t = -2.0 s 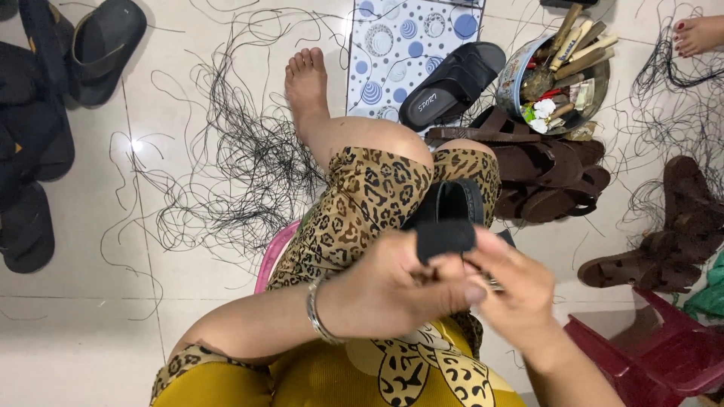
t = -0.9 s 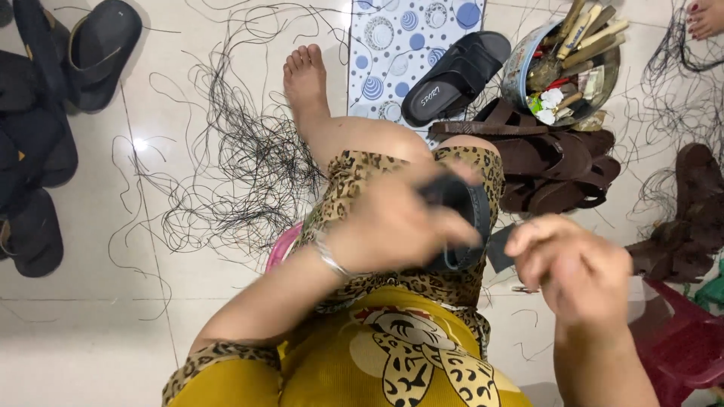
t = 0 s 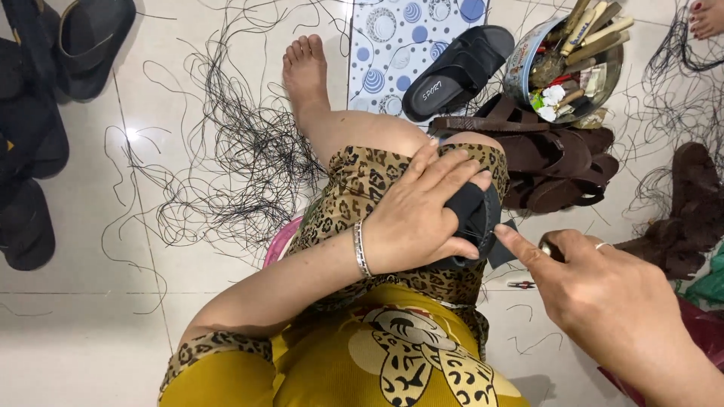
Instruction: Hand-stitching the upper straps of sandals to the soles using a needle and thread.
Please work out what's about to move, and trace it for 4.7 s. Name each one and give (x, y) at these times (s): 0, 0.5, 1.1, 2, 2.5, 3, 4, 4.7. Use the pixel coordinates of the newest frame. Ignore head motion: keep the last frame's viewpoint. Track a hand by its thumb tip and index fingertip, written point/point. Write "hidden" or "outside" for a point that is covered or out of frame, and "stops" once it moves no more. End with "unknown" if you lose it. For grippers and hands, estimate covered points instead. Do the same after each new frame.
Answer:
black slide sandal with stitched sole: (469, 224) (469, 214) (467, 228) (462, 205) (463, 217) (476, 228) (449, 230) (449, 230)
stitching awl: (549, 246) (507, 236) hidden hidden (477, 231) (563, 262) (521, 253) (594, 245)
left hand: (475, 257)/(482, 173) (467, 229)/(461, 230) (455, 209)/(477, 176) (452, 254)/(440, 262) (439, 228)/(454, 216) (473, 232)/(496, 202) (394, 170)/(450, 150) (369, 186)/(370, 183)
right hand: (558, 273)/(514, 230) (508, 241)/(509, 210) (572, 279)/(545, 240) (506, 245)/(503, 228) (497, 233)/(499, 220) (533, 259)/(528, 263) (494, 257)/(486, 219) (579, 261)/(594, 186)

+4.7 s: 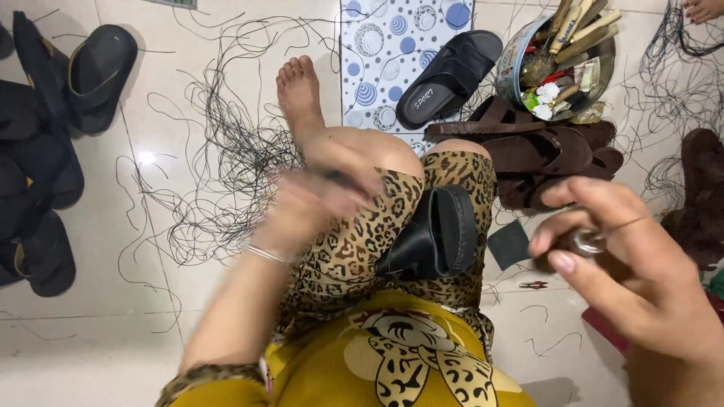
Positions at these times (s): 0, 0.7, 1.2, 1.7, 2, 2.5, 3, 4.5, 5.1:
black slide sandal with stitched sole: (434, 234) (457, 230) (445, 225) (451, 236) (461, 238) (434, 235) (434, 235) (447, 232) (453, 233)
stitching awl: (571, 245) (526, 247) (476, 238) (519, 251) (546, 259) (672, 201) (522, 255) (471, 231) (532, 245)
left hand: (350, 196)/(352, 193) (464, 260)/(458, 189) (423, 250)/(415, 251) (439, 210)/(456, 181) (447, 225)/(468, 209) (404, 230)/(413, 233) (287, 121)/(333, 116) (455, 253)/(448, 195) (443, 247)/(464, 220)
right hand: (559, 261)/(566, 185) (549, 275)/(496, 227) (485, 246)/(490, 228) (592, 278)/(552, 236) (512, 263)/(510, 272) (661, 175)/(660, 174) (497, 261)/(481, 255) (485, 240)/(486, 217) (558, 277)/(504, 223)

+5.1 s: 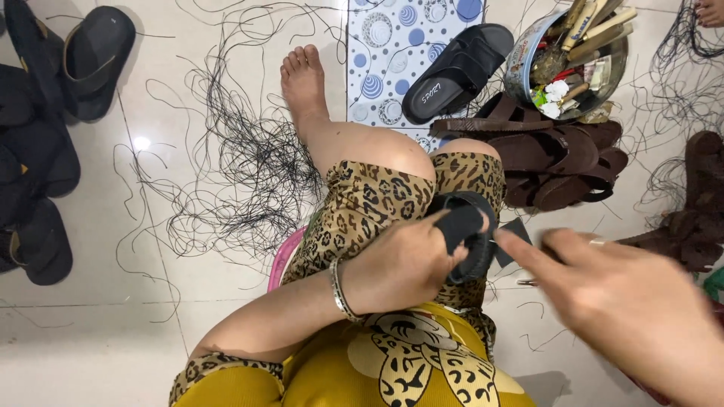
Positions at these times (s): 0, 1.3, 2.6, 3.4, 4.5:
black slide sandal with stitched sole: (466, 235) (480, 248) (473, 250) (469, 254) (480, 252)
stitching awl: (545, 249) (535, 241) (525, 264) (492, 300) (523, 280)
left hand: (455, 249)/(477, 222) (408, 222)/(452, 225) (301, 222)/(339, 216) (228, 244)/(243, 254) (471, 285)/(485, 215)
right hand: (571, 281)/(517, 225) (498, 241)/(490, 191) (500, 255)/(532, 195) (480, 270)/(535, 255) (529, 308)/(499, 259)

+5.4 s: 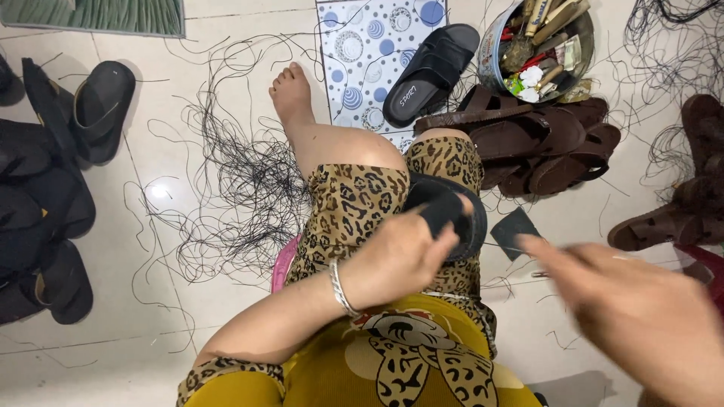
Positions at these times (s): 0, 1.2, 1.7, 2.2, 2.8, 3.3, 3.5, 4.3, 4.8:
stitching awl: hidden (478, 277) (522, 237) (519, 259) (524, 247) (498, 240) (488, 236) (556, 258) (528, 244)
black stitching thread: hidden (457, 268) hidden hidden (365, 211) hidden hidden hidden hidden
left hand: (447, 233)/(465, 211) (459, 286)/(473, 260) (382, 226)/(423, 221) (359, 181)/(376, 166) (272, 151)/(262, 144) (469, 257)/(467, 195) (465, 243)/(455, 215) (430, 213)/(449, 178) (461, 236)/(444, 218)
right hand: (566, 283)/(535, 238) (454, 263)/(452, 241) (499, 244)/(506, 194) (544, 207)/(526, 239) (522, 267)/(490, 234) (499, 251)/(499, 229) (497, 247)/(495, 220) (537, 267)/(523, 234) (525, 265)/(491, 236)

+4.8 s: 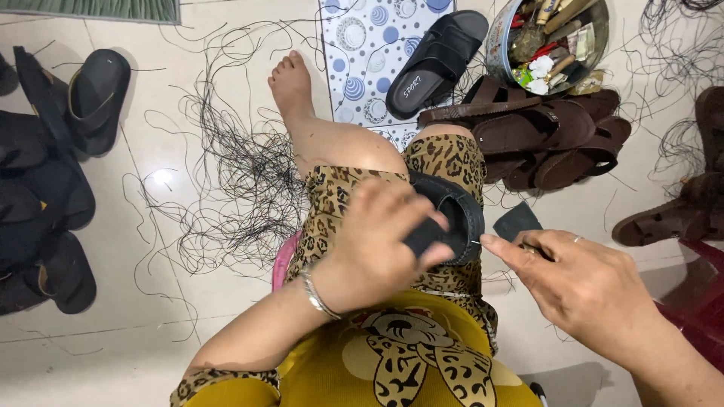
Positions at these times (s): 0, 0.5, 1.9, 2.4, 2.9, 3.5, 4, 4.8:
black slide sandal with stitched sole: (452, 217) (448, 214) (445, 224) (445, 224) (445, 212) (438, 224) (459, 225) (451, 228)
stitching awl: (529, 249) (476, 240) hidden (511, 267) (517, 257) (526, 245) (475, 239) (613, 267)
black stitching thread: hidden hidden hidden (368, 207) (383, 216) (403, 227) hidden hidden
left hand: (459, 245)/(442, 223) (448, 268)/(434, 266) (434, 265)/(449, 246) (312, 195)/(359, 189) (462, 252)/(450, 230) (359, 178)/(351, 162) (467, 260)/(461, 204) (450, 225)/(451, 206)
right hand: (526, 269)/(491, 239) (492, 250)/(490, 229) (573, 241)/(563, 249) (489, 262)/(480, 240) (536, 262)/(524, 278) (530, 271)/(488, 236) (493, 250)/(492, 228) (581, 280)/(567, 242)

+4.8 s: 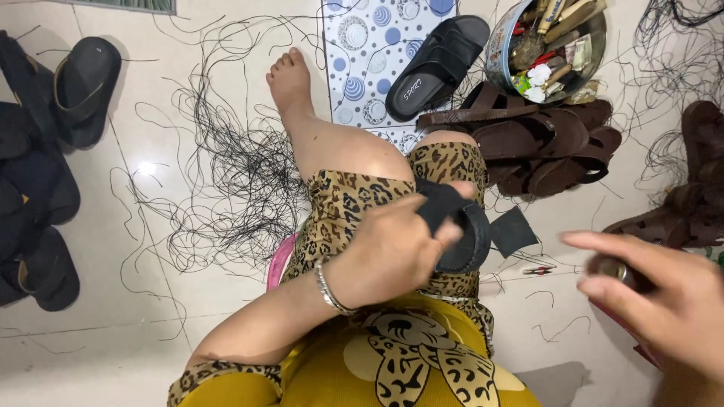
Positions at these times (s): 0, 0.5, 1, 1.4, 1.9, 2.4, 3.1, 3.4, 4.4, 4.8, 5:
black slide sandal with stitched sole: (460, 231) (469, 220) (469, 220) (469, 220) (469, 220) (460, 227) (447, 220) (446, 229) (443, 201) (438, 201) (437, 201)
stitching awl: (613, 271) (500, 282) (520, 279) (537, 277) (515, 262) (508, 243) (498, 287) (494, 280) (478, 253) (487, 260) (527, 270)
left hand: (457, 227)/(458, 208) (464, 263)/(452, 255) (409, 261)/(435, 251) (207, 126)/(244, 132) (354, 178)/(361, 169) (213, 206)/(249, 226) (214, 220)/(194, 218) (415, 282)/(399, 230) (468, 278)/(472, 211) (450, 278)/(463, 264) (455, 254)/(467, 242)
right hand: (582, 284)/(568, 245) (477, 275)/(470, 254) (558, 221)/(566, 176) (511, 272)/(494, 283) (525, 220)/(519, 256) (483, 240)/(504, 185) (472, 271)/(495, 241) (540, 292)/(544, 256) (495, 264)/(495, 243) (495, 267)/(498, 243) (539, 291)/(505, 246)

